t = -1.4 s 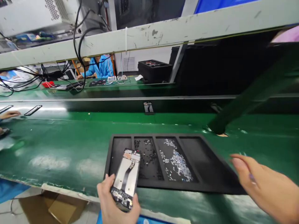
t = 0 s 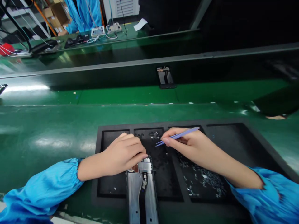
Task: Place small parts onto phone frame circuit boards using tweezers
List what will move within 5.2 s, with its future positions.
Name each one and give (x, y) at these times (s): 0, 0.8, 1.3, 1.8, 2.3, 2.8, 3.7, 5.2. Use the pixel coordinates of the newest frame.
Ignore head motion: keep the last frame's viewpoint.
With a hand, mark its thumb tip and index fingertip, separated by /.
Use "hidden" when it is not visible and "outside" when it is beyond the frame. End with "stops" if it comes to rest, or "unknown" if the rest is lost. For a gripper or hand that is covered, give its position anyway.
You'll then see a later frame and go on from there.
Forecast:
purple tweezers: (178, 136) (197, 137) (211, 137) (204, 139) (211, 131) (151, 135) (184, 221) hidden
phone frame with black flex cable: (142, 194) (142, 187) (141, 186) (140, 186) (140, 187) (145, 189) (145, 194) (145, 193)
left hand: (147, 155)/(143, 157) outside/(161, 212) (147, 215)/(173, 217) (148, 215)/(165, 209) (150, 217)/(164, 206) outside/(165, 209) outside/(148, 216) (146, 185)/(149, 181)

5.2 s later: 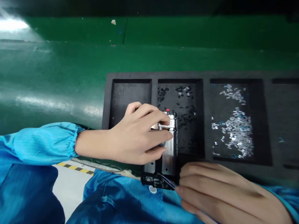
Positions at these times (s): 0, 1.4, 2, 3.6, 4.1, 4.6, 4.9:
purple tweezers: hidden (253, 181) (209, 193) (280, 66) (242, 79) (255, 71) (255, 69)
phone frame with black flex cable: (160, 149) (160, 151) (162, 150) (160, 142) (158, 143) stops
left hand: (163, 143)/(166, 139) (168, 148)/(157, 146) (163, 148)/(156, 149) (157, 161)/(168, 146) (159, 150)/(168, 142) (158, 145)/(169, 140) (156, 147)/(169, 140)

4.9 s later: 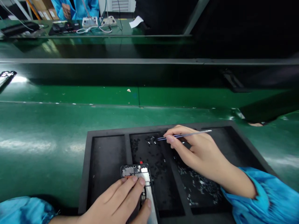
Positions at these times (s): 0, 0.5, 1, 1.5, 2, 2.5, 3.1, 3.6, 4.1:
purple tweezers: (184, 135) (186, 144) (186, 149) (187, 153) (151, 154) (152, 160) (150, 150) (151, 149) (149, 146)
left hand: (139, 208)/(148, 199) (138, 208)/(148, 200) (137, 211)/(148, 200) (138, 211)/(148, 201) (123, 186)/(122, 176) (125, 183)/(123, 169) (122, 183)/(126, 167) (123, 182)/(126, 167) (119, 179)/(124, 167)
right hand: (168, 134)/(166, 139) (171, 147)/(171, 150) (170, 154)/(170, 157) (170, 155)/(168, 157) (135, 157)/(138, 167) (135, 159)/(132, 166) (137, 151)/(137, 161) (140, 148)/(141, 160) (140, 146)/(138, 157)

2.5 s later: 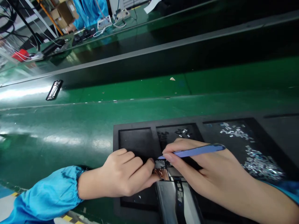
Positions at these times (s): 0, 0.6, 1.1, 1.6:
purple tweezers: (192, 152) (186, 143) (188, 141) (185, 138)
left hand: (158, 176)/(154, 161) (153, 176)/(156, 160) (155, 174)/(156, 160) (149, 171)/(154, 160)
right hand: (168, 151)/(165, 158) (169, 142)/(170, 153) (173, 140)/(175, 153) (173, 138)/(171, 150)

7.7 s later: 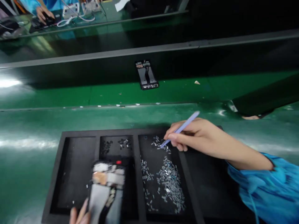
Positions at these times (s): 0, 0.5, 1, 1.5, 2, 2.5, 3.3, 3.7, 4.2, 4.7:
purple tweezers: (180, 129) (140, 151) (144, 148) (142, 149) (167, 146) (145, 139) (144, 139) (144, 140) (162, 160) (160, 165)
phone frame with black flex cable: hidden (144, 205) (142, 203) (141, 201) (140, 202) (137, 199) (139, 193) (140, 194) (137, 207) (140, 206)
right hand: (166, 136)/(170, 144) (123, 166)/(141, 174) (124, 154)/(136, 162) (125, 154)/(135, 164) (135, 147)/(139, 149) (130, 142)/(130, 140) (131, 141)/(129, 142) (132, 141)/(130, 142) (143, 161)/(140, 163) (142, 165)/(136, 166)

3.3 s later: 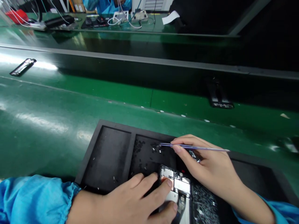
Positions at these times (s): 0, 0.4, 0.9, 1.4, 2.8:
purple tweezers: (194, 147) (193, 149) (221, 176) (217, 181) (221, 163)
phone frame with black flex cable: (175, 202) (175, 204) (180, 216) (179, 216) (172, 219)
left hand: (164, 223)/(173, 203) outside/(173, 203) (162, 187)/(163, 170) (159, 182)/(163, 168) (183, 196)/(177, 172)
right hand: (174, 145)/(171, 146) (175, 146)/(172, 147) (193, 170)/(185, 172) (193, 173)/(180, 173) (208, 163)/(202, 157)

